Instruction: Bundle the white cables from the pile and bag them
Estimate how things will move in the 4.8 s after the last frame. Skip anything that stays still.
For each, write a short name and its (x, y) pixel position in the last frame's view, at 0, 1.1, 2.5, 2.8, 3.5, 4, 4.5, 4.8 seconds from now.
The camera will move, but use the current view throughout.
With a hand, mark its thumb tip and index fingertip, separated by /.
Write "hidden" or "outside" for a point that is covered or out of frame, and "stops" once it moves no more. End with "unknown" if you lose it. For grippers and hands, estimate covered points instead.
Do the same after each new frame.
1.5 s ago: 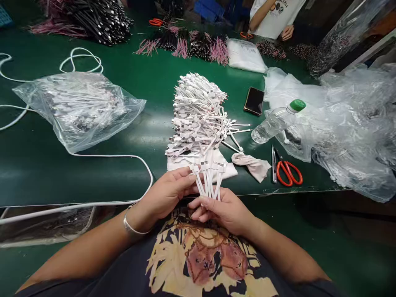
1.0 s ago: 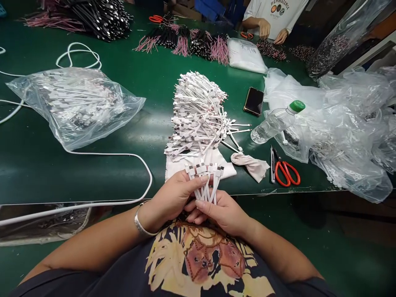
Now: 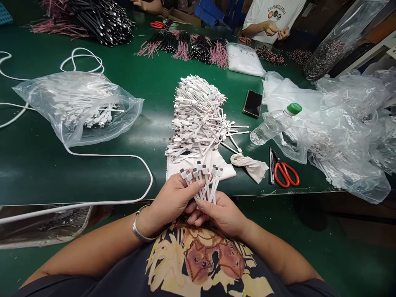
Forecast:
bundle of white cables: (202, 181) (202, 184) (198, 184) (198, 184) (197, 187) (195, 188) (194, 187) (190, 180)
left hand: (206, 181)/(204, 193) (208, 181)/(205, 188) (213, 192)/(203, 202) (212, 192)/(208, 199) (208, 184)/(214, 186) (205, 186)/(215, 186) (206, 183)/(215, 186) (210, 192)/(217, 188)
right hand: (198, 202)/(189, 208) (195, 204)/(187, 211) (194, 211)/(185, 216) (194, 210)/(184, 218) (198, 200)/(182, 217) (195, 204)/(182, 215) (193, 205)/(185, 215) (189, 205)/(195, 219)

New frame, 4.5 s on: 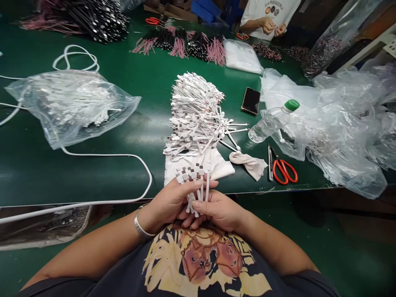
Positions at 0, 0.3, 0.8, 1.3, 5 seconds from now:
bundle of white cables: (194, 186) (189, 179) (171, 182) hidden hidden
left hand: (206, 182)/(215, 184) (210, 190)/(216, 186) (163, 189)/(177, 181) (100, 127)/(102, 128) unknown
right hand: (193, 204)/(185, 213) (189, 203)/(194, 217) (162, 189)/(176, 196) (172, 220)/(165, 206) (175, 226)/(165, 221)

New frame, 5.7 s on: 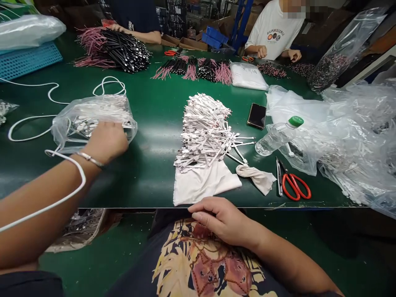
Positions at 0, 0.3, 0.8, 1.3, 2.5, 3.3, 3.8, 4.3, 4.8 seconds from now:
bundle of white cables: hidden hidden hidden hidden (196, 146) (214, 166) (207, 154) (205, 161) (208, 163)
left hand: (128, 137)/(121, 130) (191, 156)/(192, 145) (208, 150)/(212, 143) (199, 143)/(200, 146) (196, 140)/(195, 143) (223, 171)/(225, 165) (211, 145)/(214, 140) (209, 145)/(214, 139) (221, 168)/(224, 165)
right hand: (196, 216)/(188, 213) (208, 190)/(203, 190) (210, 190)/(205, 190) (214, 181)/(210, 180) (206, 158)/(206, 138) (206, 171)/(213, 144) (214, 170)/(216, 149) (205, 177)/(199, 180) (223, 179)/(221, 183)

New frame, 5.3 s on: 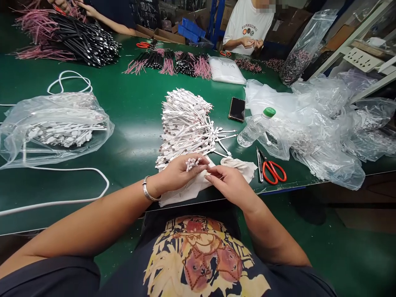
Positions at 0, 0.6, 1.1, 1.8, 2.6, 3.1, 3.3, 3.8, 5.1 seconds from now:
bundle of white cables: (192, 164) (180, 161) (180, 152) (179, 155) (176, 158) (174, 156) (175, 157) (176, 155) (181, 162)
left hand: (206, 167)/(211, 166) (196, 154)/(206, 156) (183, 148)/(194, 146) (181, 148)/(188, 152) (181, 147)/(182, 154) (180, 145)/(176, 151) (179, 145)/(177, 147) (180, 145)/(176, 147) (176, 146)/(194, 147)
right hand: (208, 177)/(205, 172) (175, 176)/(165, 179) (173, 163)/(173, 172) (173, 165)/(168, 169) (175, 157)/(170, 168) (174, 157)/(171, 168) (174, 158)/(171, 168) (174, 158)/(171, 167) (177, 158)/(169, 169)

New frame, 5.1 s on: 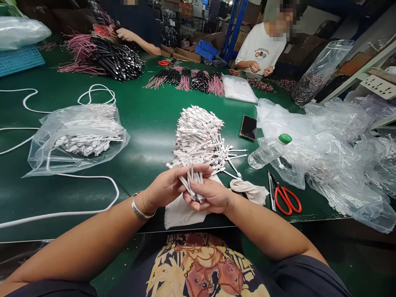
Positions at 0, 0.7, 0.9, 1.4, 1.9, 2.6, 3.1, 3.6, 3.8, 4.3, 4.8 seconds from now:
bundle of white cables: (194, 185) (184, 179) (186, 183) (189, 186) (185, 191) (186, 197) (185, 200) (182, 205) stops
red-handled scissors: (285, 197) (285, 197) (285, 197) (285, 197) (285, 197) (282, 192) (290, 192) (231, 182) (222, 186) (221, 188) (220, 191)
left hand: (191, 169)/(208, 169) (193, 166)/(196, 173) (197, 171)/(201, 178) (203, 176)/(200, 183) (202, 177)/(204, 182) (202, 180)/(201, 184) (203, 184)/(202, 190) (203, 188)/(202, 193) (202, 188)/(201, 192) (202, 190)/(201, 193) (204, 192)/(201, 196)
right hand: (191, 181)/(181, 189) (198, 177)/(201, 185) (209, 166)/(205, 160) (205, 168)/(206, 175) (210, 175)/(207, 173) (290, 200)/(286, 192) (279, 195)/(288, 191) (222, 185)/(229, 174) (215, 192)/(221, 179) (212, 196)/(219, 181) (209, 199)/(219, 188)

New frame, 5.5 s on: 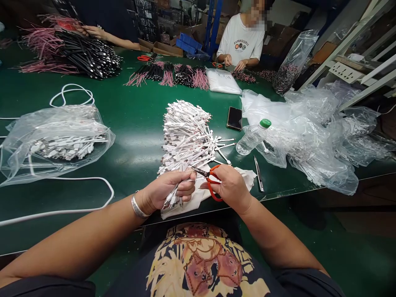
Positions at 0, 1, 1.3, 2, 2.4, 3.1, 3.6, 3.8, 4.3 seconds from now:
bundle of white cables: (173, 192) (178, 187) (178, 188) (179, 187) (181, 187) (182, 188) (183, 185) (186, 185) (188, 181)
red-handled scissors: (211, 178) (212, 178) (213, 178) (219, 179) (247, 168) (275, 171) stops
left hand: (193, 174)/(194, 180) (194, 173)/(196, 180) (195, 174)/(196, 182) (196, 173)/(197, 181) (195, 173)/(199, 181) (199, 177)/(202, 182) (197, 175)/(201, 164) (196, 179)/(195, 158) (198, 179)/(197, 179)
right hand: (201, 186)/(212, 180) (203, 184)/(213, 175) (204, 185)/(214, 177) (207, 180)/(219, 179) (233, 173)/(244, 166) (272, 172)/(278, 175) (235, 174)/(233, 173) (205, 179)/(205, 178) (205, 172)/(202, 176)

